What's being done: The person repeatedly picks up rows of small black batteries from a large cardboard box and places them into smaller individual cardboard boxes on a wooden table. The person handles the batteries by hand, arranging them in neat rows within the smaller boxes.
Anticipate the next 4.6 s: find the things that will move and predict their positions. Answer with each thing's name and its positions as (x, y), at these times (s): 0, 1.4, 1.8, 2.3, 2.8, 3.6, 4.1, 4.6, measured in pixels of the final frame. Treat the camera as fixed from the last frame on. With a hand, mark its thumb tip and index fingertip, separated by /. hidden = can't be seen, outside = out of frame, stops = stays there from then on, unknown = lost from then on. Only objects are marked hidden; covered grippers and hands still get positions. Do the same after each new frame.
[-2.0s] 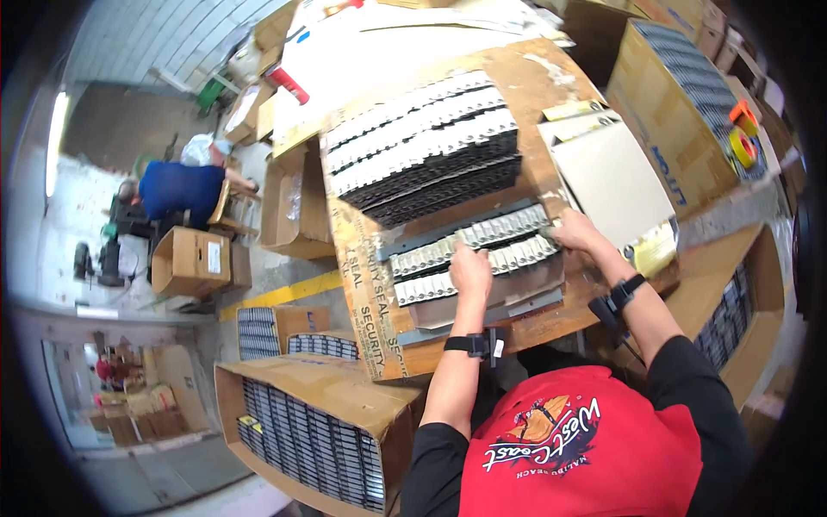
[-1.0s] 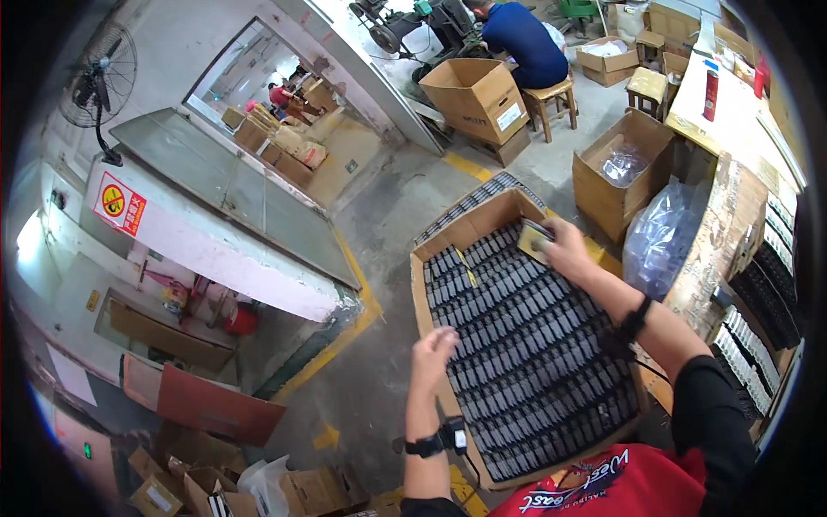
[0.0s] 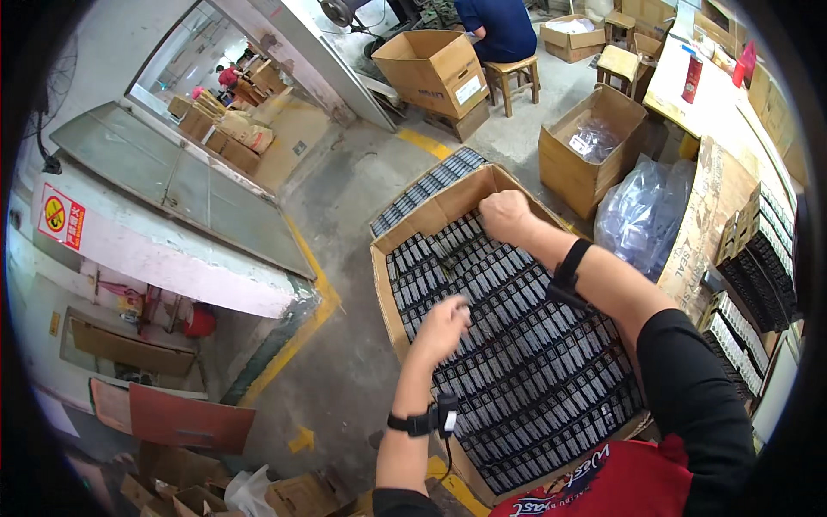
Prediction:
row of black battery packs: (459, 234) (505, 241) (681, 344) (672, 363) (668, 352) (710, 345) (713, 357) (713, 357)
black and yellow battery pack: hidden hidden hidden hidden hidden (734, 326) (453, 232) (443, 260)
left hand: (466, 309)/(468, 301) (490, 287)/(457, 278) (685, 350)/(678, 329) (691, 334)/(679, 332) (681, 311)/(670, 301) (741, 330)/(733, 321) (459, 234)/(449, 228) (443, 267)/(444, 255)
right hand: (491, 224)/(496, 222) (600, 239)/(597, 191) (721, 382)/(743, 351) (707, 394)/(717, 380) (717, 377)/(708, 390) (724, 371)/(740, 345) (679, 394)/(682, 375) (669, 419)/(674, 405)

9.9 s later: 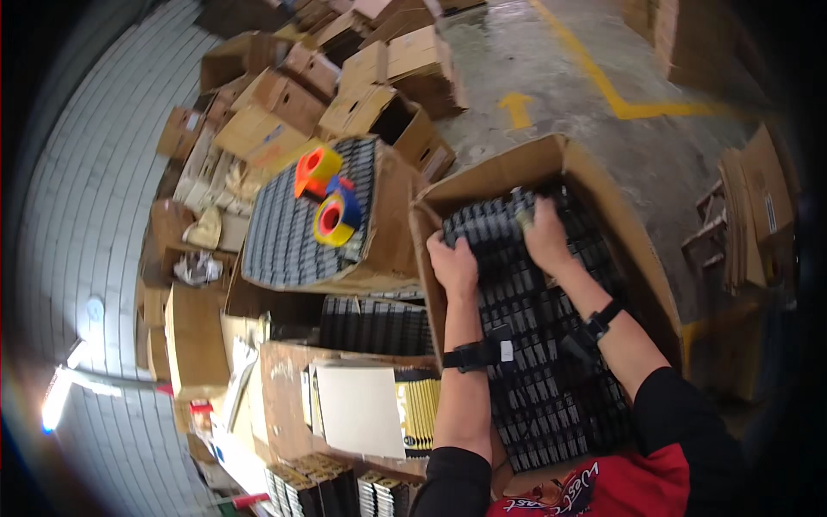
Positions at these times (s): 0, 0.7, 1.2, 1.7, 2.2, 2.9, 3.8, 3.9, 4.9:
layer of battery packs on cardboard: (385, 496) (385, 496) (385, 496) (385, 496) (385, 496) (396, 515) (401, 505) (397, 509) (290, 505)
row of black battery packs: (487, 227) (396, 509) (415, 507) (411, 506) (412, 499) (412, 506) (420, 497) (417, 502) hidden
left hand: (458, 238)/(442, 230) outside outside outside (398, 476)/(393, 472) (428, 513)/(397, 503) outside outside outside
right hand: (522, 215)/(534, 198) (414, 510)/(388, 477) (423, 505)/(414, 487) (413, 492)/(424, 470) (417, 497)/(423, 474) (405, 485)/(377, 468) (396, 477)/(393, 463) (394, 481)/(390, 466) (305, 464)/(311, 462)

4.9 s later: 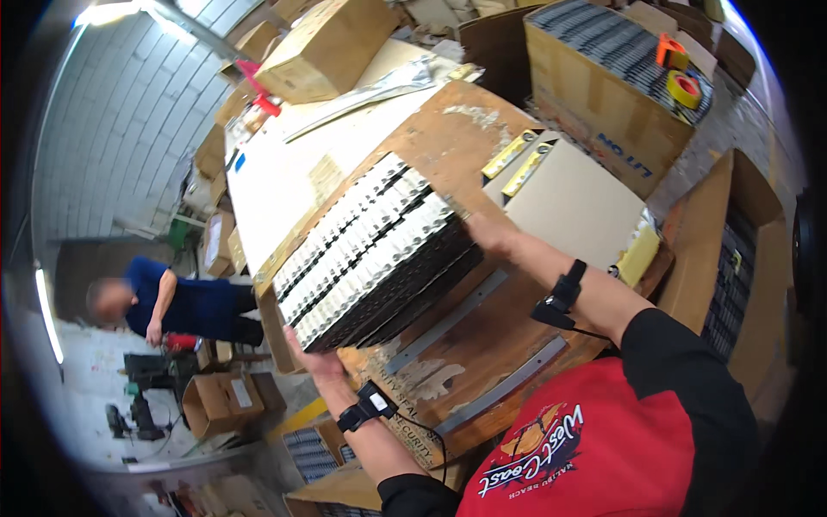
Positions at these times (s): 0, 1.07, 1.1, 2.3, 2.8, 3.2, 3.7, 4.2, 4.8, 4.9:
flat cardboard sheet: (575, 207) (573, 221) (572, 219) (504, 364) (503, 361) (490, 353) (475, 348) (472, 342) (473, 353) (473, 353)
left hand: (285, 330)/(300, 303) (389, 363)/(378, 359) (396, 370)/(386, 365) (451, 374)/(430, 354) (438, 364)/(435, 355) (454, 372)/(451, 362) (478, 392)/(480, 392) (487, 403)/(484, 395) outside outside/(365, 516)
right hand: (454, 215)/(446, 218) (530, 188)/(528, 182) (530, 188)/(528, 182) (536, 306)/(523, 289) (511, 299)/(505, 292) (504, 290)/(499, 280) (538, 332)/(528, 327) (549, 322)/(553, 309) (360, 499)/(351, 498) (353, 494)/(347, 492)

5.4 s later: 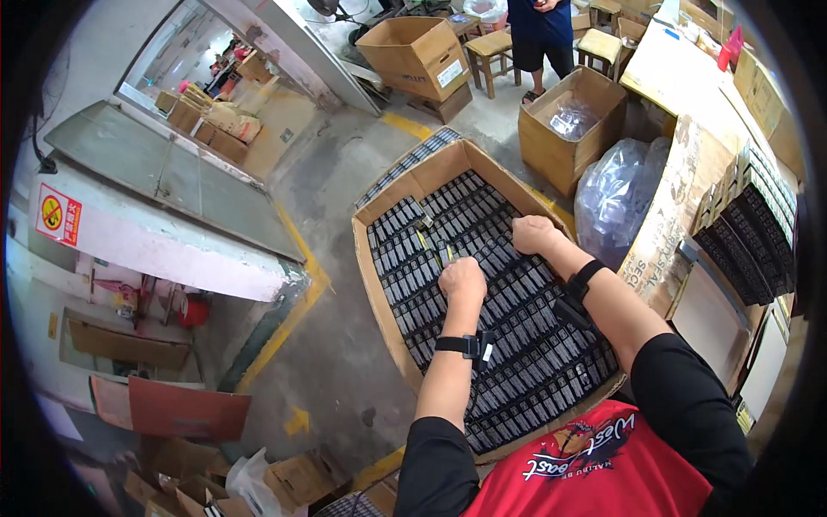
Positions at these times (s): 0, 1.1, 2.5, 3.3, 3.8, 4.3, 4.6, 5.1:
row of black battery packs: (492, 251) (469, 220) (709, 292) (701, 281) stops
black and yellow battery pack: hidden hidden (739, 318) (717, 466) outside (693, 516) (693, 510) (693, 504)
left hand: (467, 274)/(464, 275) (444, 248)/(421, 239) (726, 300)/(717, 293) (633, 247)/(633, 233) unknown
right hand: (517, 241)/(519, 240) (528, 223)/(542, 185) (736, 322)/(738, 318) (709, 412)/(715, 405) (697, 516)/outside (708, 500)/(700, 505) (692, 508)/outside (692, 509)/(689, 511)

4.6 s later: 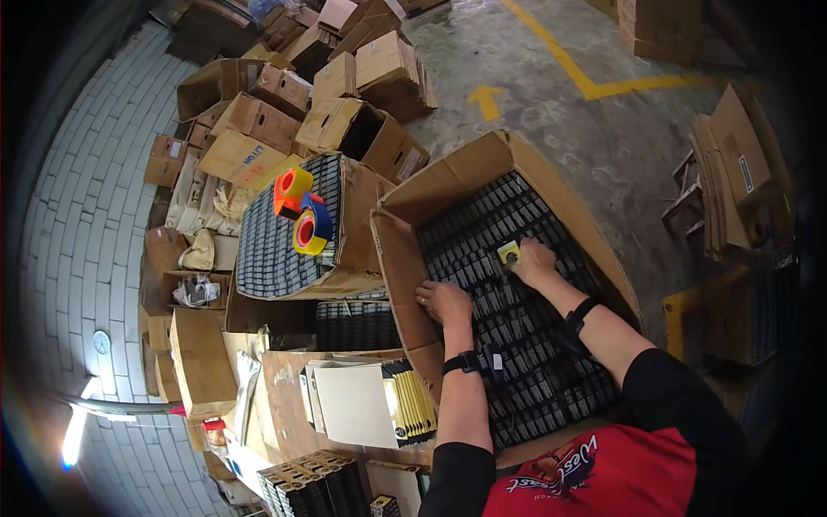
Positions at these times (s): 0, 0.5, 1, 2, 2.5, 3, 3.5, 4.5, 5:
row of black battery packs: (468, 274) (472, 274) (476, 253) (394, 477) (382, 477) (375, 484) stops
row of black battery packs: hidden hidden hidden hidden hidden (466, 325) (489, 316) (376, 353) outside
left hand: (449, 283)/(429, 286) (450, 278)/(430, 283) (447, 267)/(428, 267) (394, 500)/(389, 499) (384, 496)/(373, 498) (401, 429)/(391, 414) (462, 322)/(439, 313) (372, 392)/(335, 385) outside
right hand: (510, 265)/(524, 246) (509, 254)/(514, 247) (498, 247)/(508, 228) (385, 467)/(385, 459) (383, 462)/(385, 458) (475, 312)/(483, 305) (521, 320)/(530, 314) (433, 318)/(429, 294) (416, 508)/(421, 496)

